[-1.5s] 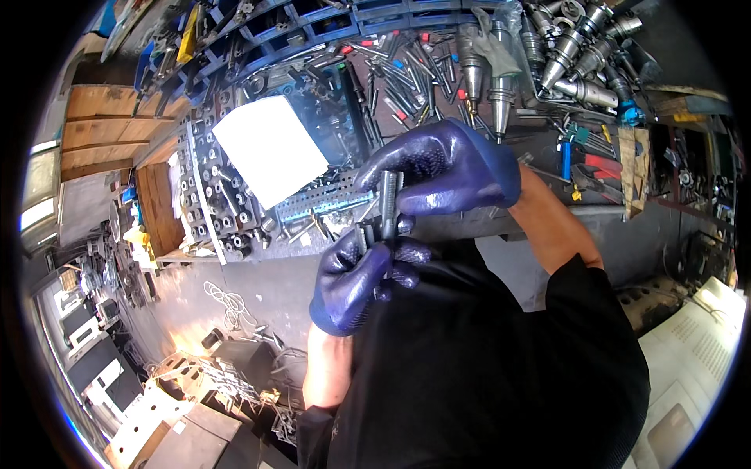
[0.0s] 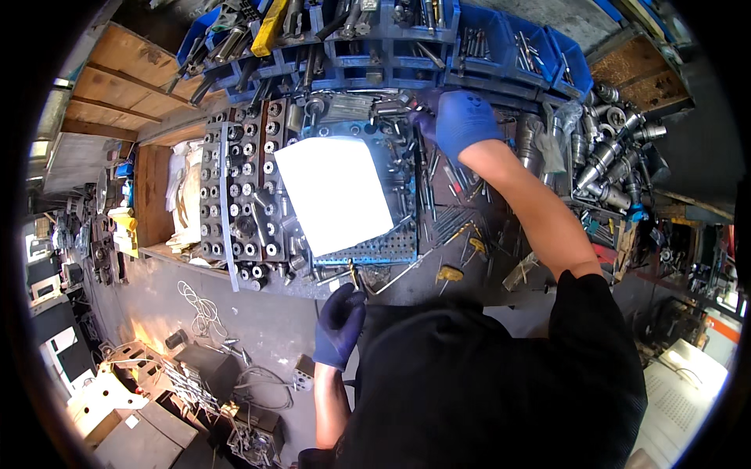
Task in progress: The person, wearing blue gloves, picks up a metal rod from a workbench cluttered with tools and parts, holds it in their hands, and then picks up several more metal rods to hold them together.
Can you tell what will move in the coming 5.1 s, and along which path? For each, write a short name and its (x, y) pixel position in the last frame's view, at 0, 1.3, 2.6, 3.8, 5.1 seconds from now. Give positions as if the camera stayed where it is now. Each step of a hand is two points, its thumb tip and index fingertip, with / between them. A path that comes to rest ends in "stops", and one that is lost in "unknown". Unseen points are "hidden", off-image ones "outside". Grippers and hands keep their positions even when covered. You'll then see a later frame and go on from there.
white paper sheet: (334, 195) (334, 195) (334, 195) (341, 245) (267, 204)
left hand: (358, 310)/(350, 287) (360, 302)/(353, 282) (358, 303)/(352, 281) (315, 262)/(301, 248) (399, 302)/(394, 281)
right hand: (418, 115)/(426, 102) (410, 112)/(411, 106) (396, 136)/(382, 134) (472, 243)/(473, 230) (463, 236)/(462, 231)

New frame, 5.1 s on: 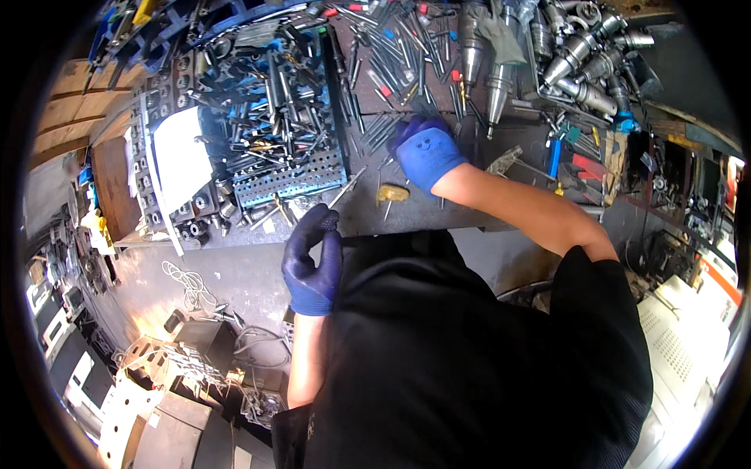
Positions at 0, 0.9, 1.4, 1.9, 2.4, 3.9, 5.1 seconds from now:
dark twist drill bit: hidden hidden (349, 185) (335, 183) (325, 192) (279, 236) (258, 259)
long steel rod: hidden hidden (374, 221) (357, 221) (348, 228) (295, 182) (210, 51)
short dark steel rod: hidden hidden hidden hidden hidden (310, 190) (219, 43)
left hand: (327, 233)/(317, 210) (351, 219)/(348, 192) (358, 182)/(380, 182) (347, 186)/(368, 181) (337, 196)/(358, 185) (312, 234)/(316, 213) (268, 254)/(271, 238)
right hand: (407, 149)/(405, 143) (410, 154)/(401, 130) (397, 87)/(399, 73) (389, 75)/(401, 77) (386, 73)/(390, 73) (303, 206)/(281, 180) (212, 62)/(217, 44)

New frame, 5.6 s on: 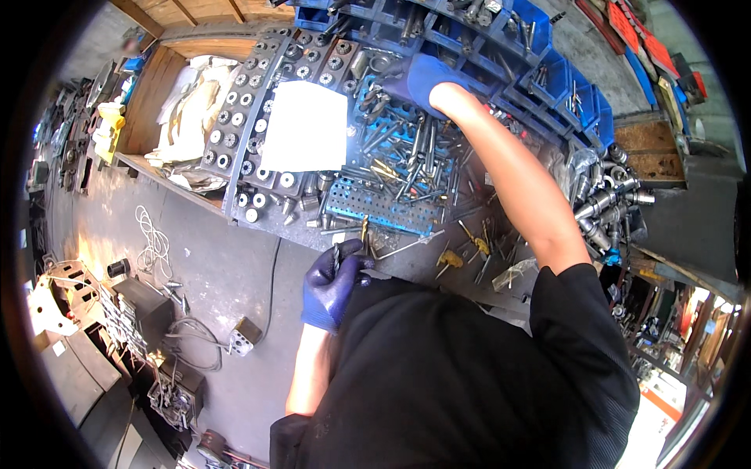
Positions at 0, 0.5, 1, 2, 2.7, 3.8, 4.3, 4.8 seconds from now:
dark twist drill bit: (337, 257) (333, 259) (341, 258) (341, 264) (337, 261) (341, 257) (338, 258) (363, 256)
left hand: (352, 257)/(357, 245) (350, 260)/(355, 247) (358, 261)/(363, 247) (358, 266)/(362, 253) (352, 264)/(356, 251) (357, 260)/(362, 246) (355, 260)/(360, 247) (376, 258)/(383, 249)
right hand: (388, 84)/(387, 73) (402, 74)/(408, 62) (452, 103)/(450, 89) (451, 75)/(454, 71) (409, 72)/(409, 65) (431, 66)/(429, 66) (416, 76)/(428, 73) (528, 132)/(529, 128)

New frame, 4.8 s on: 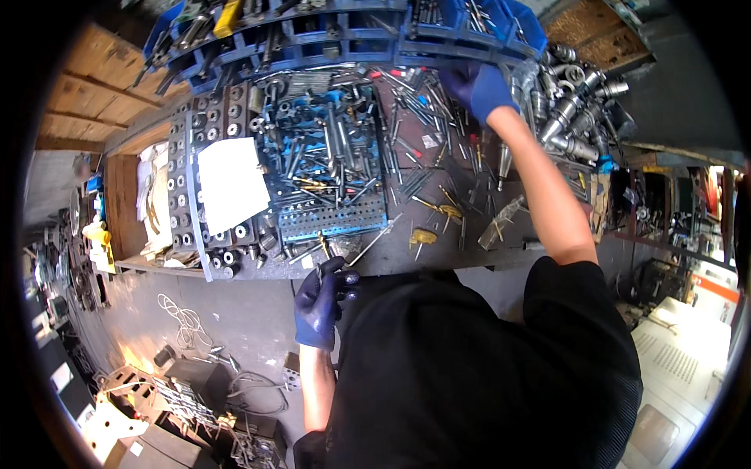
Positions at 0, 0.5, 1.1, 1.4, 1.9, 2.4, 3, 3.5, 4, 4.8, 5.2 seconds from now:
dark twist drill bit: (319, 276) (371, 260) (366, 259) (354, 261) (337, 260) (333, 258) (357, 248) (379, 237) (374, 240) (368, 243) (372, 247)
slim steel tap: hidden hidden (420, 139) (365, 97) (329, 79) hidden hidden hidden hidden hidden hidden
left hand: (330, 273)/(338, 261) (385, 263)/(391, 251) (378, 258)/(386, 245) (366, 257)/(374, 242) (347, 255)/(355, 243) (345, 255)/(350, 243) (370, 249)/(375, 236) (390, 237)/(396, 229) (387, 241)/(392, 231) (380, 244)/(386, 233) (386, 245)/(390, 234)
right hand: (438, 78)/(441, 72) (441, 139)/(450, 134) (425, 147)/(410, 119) (376, 100)/(369, 82) (332, 83)/(329, 72) (328, 104)/(330, 95) (448, 142)/(447, 130) (426, 148)/(428, 145) (421, 153)/(423, 148) (419, 135)/(416, 129) (415, 152)/(418, 150)

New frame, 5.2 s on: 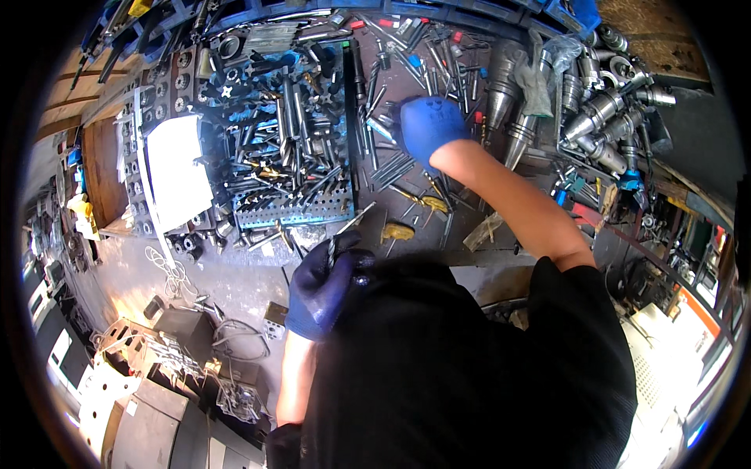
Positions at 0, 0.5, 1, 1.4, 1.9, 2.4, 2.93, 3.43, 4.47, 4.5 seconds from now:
dark twist drill bit: (331, 253) (333, 258) (340, 261) (330, 273) (320, 255) (333, 246) (329, 247) (323, 254) (307, 260) (307, 261)
threaded steel tap: hidden (412, 120) (369, 229) (358, 241) (363, 275) (346, 270) (342, 274) (336, 279) (326, 287) (325, 288)
slim steel rod: hidden hidden hidden hidden hidden hidden hidden (390, 114) (342, 186) (340, 168)
left hand: (347, 254)/(354, 236) (345, 258)/(355, 239) (352, 266)/(378, 252) (349, 276)/(372, 270) (332, 254)/(350, 240) (344, 258)/(359, 239) (340, 257)/(356, 239) (335, 264)/(351, 244) (320, 269)/(336, 249) (319, 269)/(336, 250)
right hand: (402, 125)/(407, 122) (393, 136)/(396, 119) (375, 224)/(355, 206) (366, 240)/(344, 219) (360, 261)/(357, 250) (377, 164)/(378, 134) (404, 148)/(406, 127) (379, 126)/(391, 113) (344, 193)/(339, 185) (343, 176)/(338, 166)

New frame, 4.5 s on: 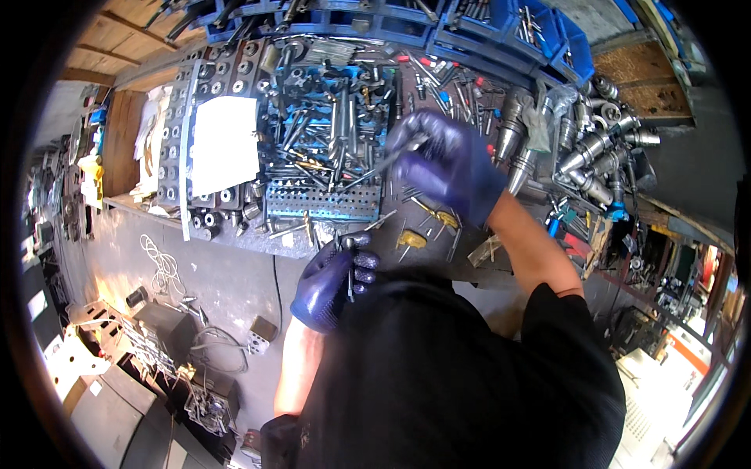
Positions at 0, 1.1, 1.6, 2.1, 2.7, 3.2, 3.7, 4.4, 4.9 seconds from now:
shiny steel rod: hidden hidden hidden hidden hidden (468, 68) outside hidden hidden
right hand: (401, 159)/(399, 151) (353, 67)/(365, 59) (337, 89)/(353, 69) (418, 105)/(423, 104) (459, 112)/(457, 106) (483, 99)/(483, 81) outside outside (465, 130)/(481, 138)

